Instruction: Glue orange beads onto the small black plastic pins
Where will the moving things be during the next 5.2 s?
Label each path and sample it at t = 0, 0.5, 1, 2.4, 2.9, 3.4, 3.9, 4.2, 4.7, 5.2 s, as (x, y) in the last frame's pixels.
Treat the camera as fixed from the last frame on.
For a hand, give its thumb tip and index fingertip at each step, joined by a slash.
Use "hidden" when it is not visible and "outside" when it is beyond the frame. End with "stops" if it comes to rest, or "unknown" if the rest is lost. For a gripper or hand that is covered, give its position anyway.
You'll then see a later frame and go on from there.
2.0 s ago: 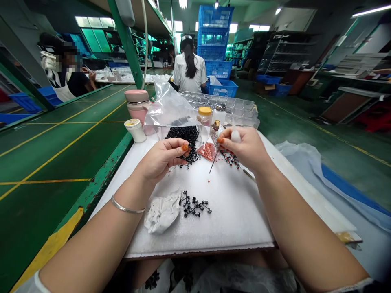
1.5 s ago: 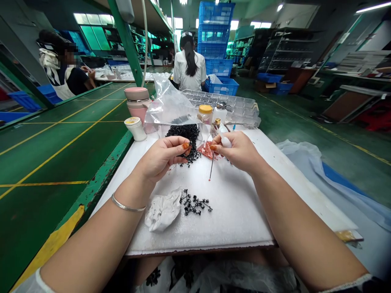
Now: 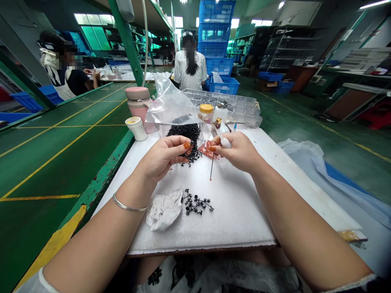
small white glue bottle: (224, 142) (226, 141) (224, 142) (220, 153) (210, 171) (208, 169) (209, 163) (213, 156) (226, 140) (224, 143)
small black plastic pin: (191, 144) (191, 144) (191, 144) (188, 140) (185, 138) (187, 141) (188, 142) (188, 141) (200, 151) (201, 152)
left hand: (194, 146)/(191, 147) (195, 145)/(191, 147) (194, 146)/(192, 147) (190, 143)/(188, 143) (187, 140)/(186, 141) (191, 144)/(187, 143) (191, 143)/(188, 143) (191, 144)/(188, 144) (203, 152)/(201, 155) (203, 153)/(201, 157)
right hand: (208, 147)/(211, 152) (210, 147)/(212, 151) (208, 147)/(211, 151) (214, 160)/(212, 161) (214, 177)/(211, 181) (212, 174)/(211, 176) (213, 170)/(210, 171) (213, 165)/(211, 168) (207, 148)/(210, 152) (204, 149)/(207, 155)

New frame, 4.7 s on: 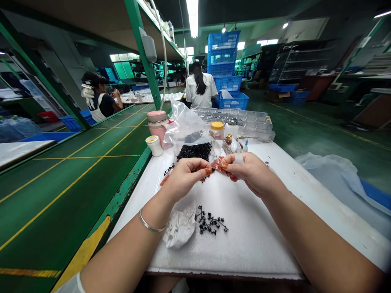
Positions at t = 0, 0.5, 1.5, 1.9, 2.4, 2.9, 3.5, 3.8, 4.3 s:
small white glue bottle: (238, 159) (236, 161) (232, 163) (230, 164) (229, 165) (234, 165) (232, 166) (231, 167) (237, 166)
right hand: (219, 166)/(222, 170) (217, 167)/(219, 172) (216, 168)/(220, 174) (215, 168)/(218, 175) (215, 166)/(215, 169) (218, 164)/(216, 167) (216, 166)/(213, 168) (215, 166)/(212, 168) (216, 164)/(213, 161)

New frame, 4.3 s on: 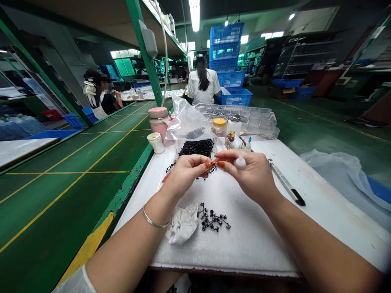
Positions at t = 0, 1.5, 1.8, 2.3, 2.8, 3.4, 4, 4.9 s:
right hand: (218, 161)/(216, 158) (216, 160)/(214, 163) (214, 163)/(214, 166) (214, 160)/(214, 166) (212, 162)/(214, 167) (211, 163)/(210, 161) stops

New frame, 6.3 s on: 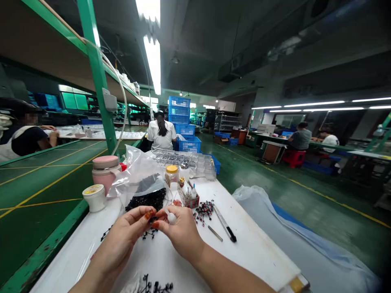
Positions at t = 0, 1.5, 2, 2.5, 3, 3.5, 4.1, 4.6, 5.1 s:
small white glue bottle: (172, 217) (177, 217) (177, 215) (176, 217) (180, 206) (182, 199) (176, 203) (188, 198) (185, 201)
left hand: (154, 211)/(155, 211) (156, 219)/(157, 216) (157, 221)/(155, 217) (157, 225)/(155, 219) (152, 222)/(153, 210) (151, 219)/(149, 211) (148, 219)/(146, 210) (151, 221)/(149, 213) (154, 222)/(153, 216)
right hand: (150, 224)/(151, 219) (159, 219)/(157, 224) (158, 219)/(159, 221) (158, 220)/(157, 220) (165, 209)/(167, 202) (175, 201)/(172, 193) (170, 202)/(174, 193) (180, 201)/(185, 194) (178, 202)/(181, 201)

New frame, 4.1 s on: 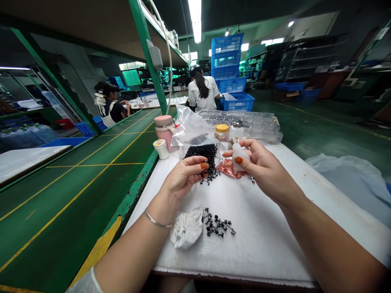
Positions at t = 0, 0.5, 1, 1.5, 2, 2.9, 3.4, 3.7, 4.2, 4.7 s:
small white glue bottle: (239, 156) (261, 150) (255, 153) (255, 153) (255, 154) (255, 154) (256, 153) (263, 143) (206, 178) (193, 180)
small black plastic pin: (208, 164) (211, 166) (213, 168) (213, 168) (213, 168) (213, 169) (213, 169) (206, 160) (178, 144) (168, 140)
tiny orange bead: hidden hidden hidden hidden hidden hidden hidden (205, 159) (178, 142) (167, 140)
left hand: (209, 167)/(205, 160) (212, 169)/(208, 163) (216, 170)/(212, 166) (216, 171)/(213, 165) (216, 171)/(213, 166) (216, 170)/(214, 166) (216, 171)/(214, 166) (207, 164)/(205, 160) (178, 147)/(176, 143) (170, 144)/(167, 140)
right hand: (233, 154)/(236, 146) (249, 152)/(254, 147) (246, 153)/(247, 154) (246, 153)/(247, 153) (246, 153)/(248, 153) (248, 153)/(247, 153) (247, 154)/(247, 153) (252, 147)/(266, 140) (197, 179)/(196, 183) (195, 183)/(189, 183)

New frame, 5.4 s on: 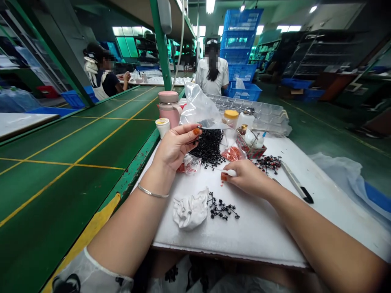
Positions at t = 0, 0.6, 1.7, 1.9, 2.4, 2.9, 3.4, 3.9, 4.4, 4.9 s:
small white glue bottle: (230, 173) (230, 177) (230, 175) (229, 174) (250, 157) (260, 155) stops
small black plastic pin: (200, 127) (208, 133) (214, 138) (214, 138) (216, 141) (226, 152) (231, 157) (233, 159) stops
tiny orange bead: (199, 126) (208, 133) (213, 137) (213, 137) (216, 140) (226, 151) hidden hidden hidden hidden
left hand: (200, 132)/(198, 128) (209, 138)/(208, 132) (216, 142)/(212, 137) (215, 142)/(212, 137) (218, 143)/(214, 139) (229, 154)/(226, 150) (233, 159)/(231, 155) (236, 162)/(234, 158) stops
right hand: (227, 178)/(223, 181) (228, 181)/(222, 184) (227, 178)/(222, 182) (226, 176)/(222, 179) (228, 166)/(231, 166) (236, 162)/(234, 162) (239, 161)/(239, 159) (240, 161)/(241, 161) (240, 160)/(241, 163) (236, 162)/(238, 166)

